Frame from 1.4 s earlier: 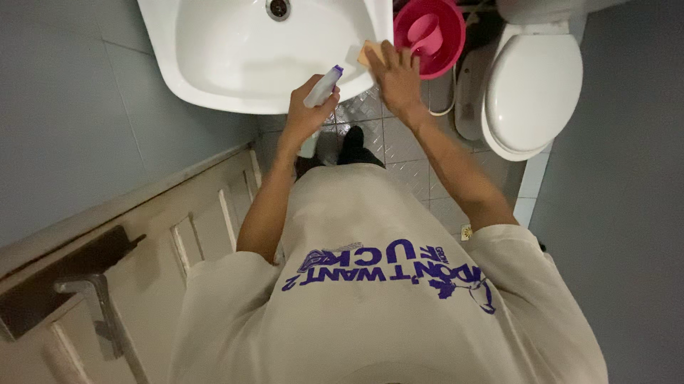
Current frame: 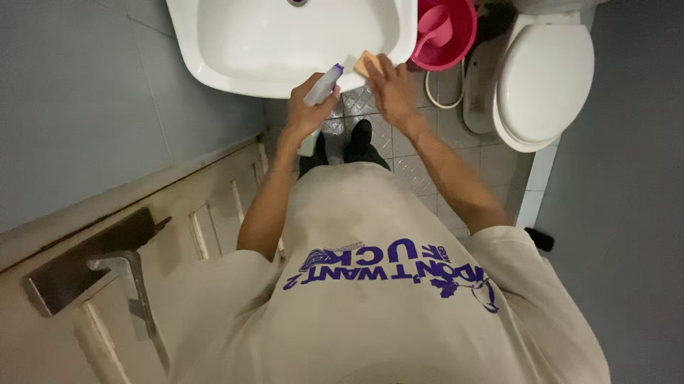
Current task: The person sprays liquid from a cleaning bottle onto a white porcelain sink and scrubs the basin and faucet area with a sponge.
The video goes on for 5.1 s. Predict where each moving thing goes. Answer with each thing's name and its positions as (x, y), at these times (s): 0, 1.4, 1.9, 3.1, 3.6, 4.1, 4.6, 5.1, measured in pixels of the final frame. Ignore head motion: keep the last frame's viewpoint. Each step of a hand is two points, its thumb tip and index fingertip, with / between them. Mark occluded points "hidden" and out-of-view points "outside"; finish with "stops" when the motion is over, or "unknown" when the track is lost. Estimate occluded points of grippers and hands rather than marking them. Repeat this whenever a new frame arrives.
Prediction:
spray bottle with purple nozzle: (317, 103) (307, 108) (307, 107) (304, 102) (305, 104) (304, 104) (306, 103) (310, 101)
orange scrub brush: (372, 67) (392, 59) (375, 65) (369, 66) (375, 62) (366, 74) (362, 74) (373, 66)
right hand: (367, 83)/(365, 62) (365, 73)/(380, 50) (354, 85)/(362, 61) (346, 82)/(356, 55) (351, 81)/(363, 60) (343, 93)/(351, 63) (342, 95)/(349, 66) (352, 85)/(361, 55)

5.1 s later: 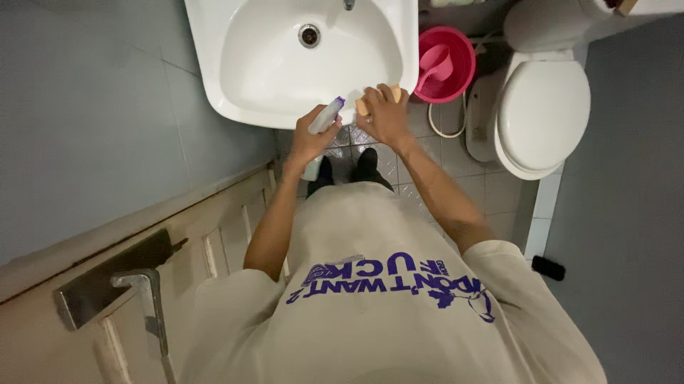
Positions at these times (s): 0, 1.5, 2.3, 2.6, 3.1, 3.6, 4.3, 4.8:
spray bottle with purple nozzle: (321, 132) (323, 132) (328, 126) stops
orange scrub brush: (378, 100) (386, 101) (397, 86) (392, 92) (394, 80) (400, 72) (406, 69) (411, 65)
left hand: (340, 122)/(338, 113) (342, 123)/(340, 110) (348, 117)/(347, 107) (349, 116)/(348, 107) stops
right hand: (359, 117)/(367, 90) (370, 124)/(374, 106) (381, 111)/(382, 94) (374, 113)/(379, 96) (376, 102)/(381, 84) (383, 95)/(386, 74) (401, 81)/(386, 62) (407, 82)/(391, 61)

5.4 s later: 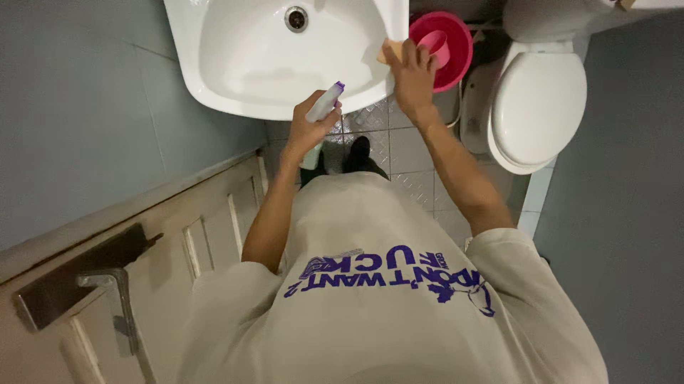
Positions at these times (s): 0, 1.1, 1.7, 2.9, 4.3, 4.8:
spray bottle with purple nozzle: (318, 119) (350, 105) (357, 79) (334, 64) (306, 65) (321, 68)
orange scrub brush: (401, 53) (414, 86) (415, 81) (402, 49) (401, 26) (399, 36)
left hand: (339, 111)/(338, 102) (370, 90)/(367, 87) (377, 67)/(365, 51) (358, 43)/(353, 40) (331, 47)/(328, 46) (345, 50)/(342, 44)
right hand: (400, 71)/(387, 46) (408, 100)/(409, 75) (409, 93)/(412, 70) (402, 64)/(394, 38) (399, 49)/(397, 19) (397, 54)/(395, 29)

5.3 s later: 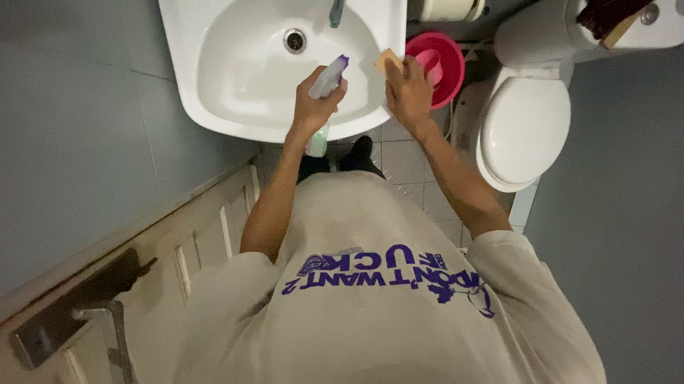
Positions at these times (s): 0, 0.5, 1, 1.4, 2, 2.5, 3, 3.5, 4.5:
spray bottle with purple nozzle: (323, 99) (324, 100) (325, 99) (327, 98) (324, 94) (325, 91) (327, 86) (327, 88) (330, 92)
orange scrub brush: (393, 67) (393, 71) (395, 55) (401, 66) (390, 62) (392, 40) (394, 33) (393, 55) (399, 34)
right hand: (390, 84)/(389, 61) (390, 87)/(385, 66) (388, 74)/(392, 44) (392, 84)/(403, 49) (380, 83)/(385, 49) (383, 60)/(388, 26) (383, 51)/(391, 17) (380, 74)/(389, 41) (385, 51)/(402, 17)

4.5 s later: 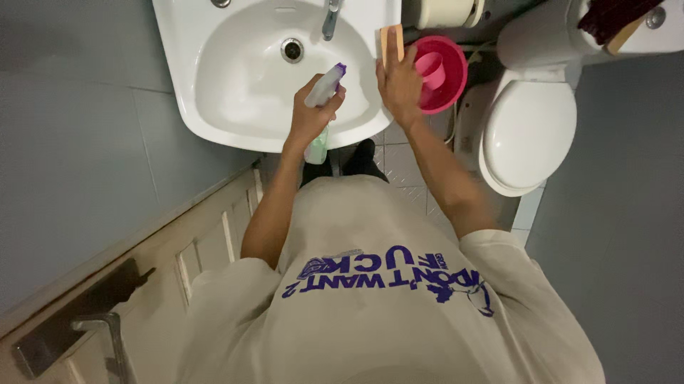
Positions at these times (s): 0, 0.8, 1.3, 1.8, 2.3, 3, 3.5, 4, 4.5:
spray bottle with purple nozzle: (321, 107) (320, 109) (319, 114) (318, 115) (320, 120) (317, 120) (313, 120) (302, 119) (286, 111)
orange scrub brush: (392, 46) (392, 57) (397, 45) (385, 89) (388, 90) (387, 103) (399, 82) (394, 91) (385, 69)
left hand: (343, 92)/(342, 87) (343, 96)/(341, 90) (342, 100)/(341, 92) (342, 101)/(340, 97) (344, 105)/(342, 100) (342, 107)/(339, 102) (339, 108)/(337, 103) (325, 107)/(325, 98) (311, 99)/(310, 93)
right hand: (379, 62)/(395, 29) (381, 75)/(395, 43) (384, 63)/(399, 29) (381, 110)/(380, 75) (384, 109)/(381, 77) (382, 120)/(377, 92) (389, 99)/(395, 68) (385, 105)/(398, 84) (376, 81)/(384, 64)

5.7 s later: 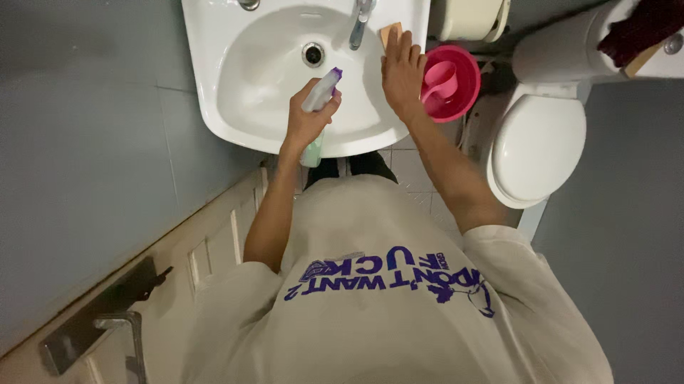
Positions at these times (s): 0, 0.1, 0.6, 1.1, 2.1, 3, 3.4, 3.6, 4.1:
spray bottle with purple nozzle: (316, 111) (316, 112) (329, 108) (348, 95) (362, 81) (355, 87) stops
orange scrub brush: (394, 41) (392, 38) (403, 67) (423, 91) (425, 87) (425, 43) (426, 12) (421, 43) (419, 12)
left hand: (339, 96)/(338, 90) (338, 98)/(337, 91) (353, 96)/(350, 86) (368, 86)/(365, 76) (379, 71)/(377, 55) (373, 79)/(373, 62) stops
right hand: (386, 59)/(396, 30) (383, 57)/(394, 27) (396, 84)/(407, 54) (411, 104)/(432, 78) (412, 99)/(435, 72) (412, 59)/(425, 29) (415, 26)/outside (409, 62)/(417, 28) (415, 33)/(409, 4)

